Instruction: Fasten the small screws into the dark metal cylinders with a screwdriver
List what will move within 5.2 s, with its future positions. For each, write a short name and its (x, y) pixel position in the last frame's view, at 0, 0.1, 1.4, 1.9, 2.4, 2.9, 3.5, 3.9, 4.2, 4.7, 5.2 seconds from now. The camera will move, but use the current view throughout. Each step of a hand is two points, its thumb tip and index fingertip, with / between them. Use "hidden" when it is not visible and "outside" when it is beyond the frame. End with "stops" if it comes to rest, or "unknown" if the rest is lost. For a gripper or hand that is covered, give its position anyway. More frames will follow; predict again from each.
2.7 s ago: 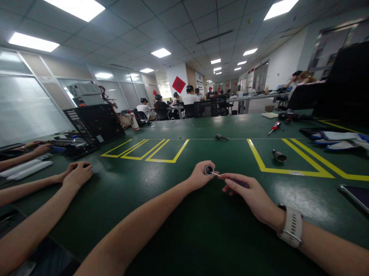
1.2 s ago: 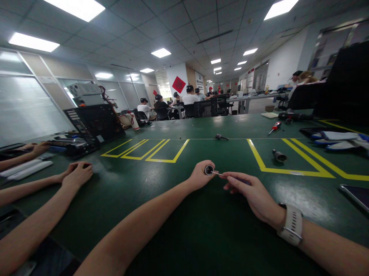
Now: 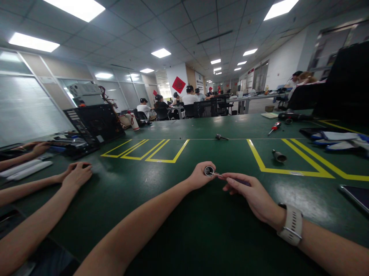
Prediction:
left hand: (219, 176)/(214, 174) (219, 177)/(214, 174) (218, 177)/(214, 175) (219, 176)/(214, 174) (218, 174)/(214, 173) (209, 171)/(210, 171) (211, 173)/(213, 174) (211, 172)/(213, 174) (211, 172)/(212, 171) (215, 173)/(212, 171) (218, 174)/(214, 173)

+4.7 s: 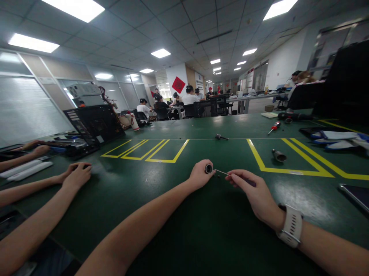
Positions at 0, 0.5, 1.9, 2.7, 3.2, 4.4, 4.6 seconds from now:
right hand: (232, 175)/(227, 173) (226, 180)/(219, 175) (227, 181)/(220, 177) stops

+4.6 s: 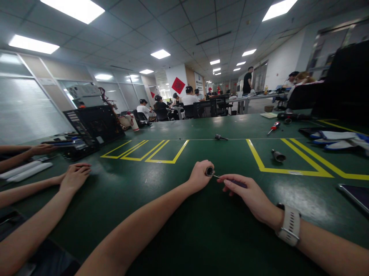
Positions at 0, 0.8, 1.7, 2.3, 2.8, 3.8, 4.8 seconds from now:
left hand: (213, 172)/(212, 173) (214, 172)/(213, 174) (214, 172)/(213, 173) (218, 173)/(213, 173) (215, 172)/(212, 173) (218, 174)/(212, 173) (220, 176)/(213, 173)

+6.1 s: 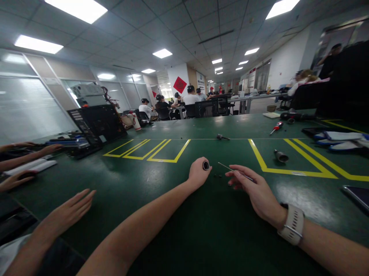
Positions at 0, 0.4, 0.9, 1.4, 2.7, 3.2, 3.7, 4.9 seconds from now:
dark metal cylinder: (206, 166) (207, 166) (216, 175) (220, 181) hidden hidden hidden (202, 172)
purple-handled screwdriver: (238, 172) (234, 177) (234, 175) (235, 176) (291, 176) (288, 174) (285, 173) (237, 215)
left hand: (211, 168)/(208, 167) (213, 171)/(210, 168) (220, 184)/(222, 176) (230, 191)/(226, 180) (229, 182)/(226, 183) (229, 183)/(226, 184) (231, 191)/(230, 186) (202, 168)/(205, 166)
right hand: (235, 171)/(228, 167) (227, 185)/(224, 175) (230, 182)/(225, 175) (232, 182)/(225, 175) (293, 173)/(286, 172) unknown

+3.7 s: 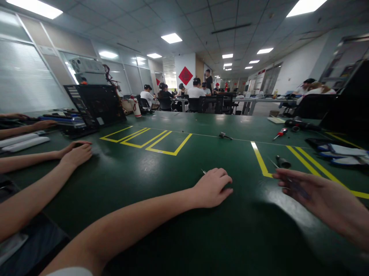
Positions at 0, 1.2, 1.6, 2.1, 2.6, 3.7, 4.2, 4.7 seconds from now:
dark metal cylinder: hidden (203, 169) (217, 186) (219, 187) (219, 187) (219, 192) stops
purple-handled screwdriver: (291, 181) (238, 217) (274, 199) (271, 207) (255, 221) (247, 230) stops
left hand: (232, 192)/(231, 186) (205, 165)/(208, 163) (220, 191)/(222, 179) (219, 192)/(222, 179) (222, 195)/(224, 181) (223, 196)/(224, 186) stops
right hand: (293, 174)/(282, 171) (234, 219)/(229, 218) (263, 187)/(264, 204) (255, 198)/(264, 220) (248, 223)/(241, 222) (241, 229)/(233, 229) (241, 229)/(231, 227) (240, 229)/(228, 223)

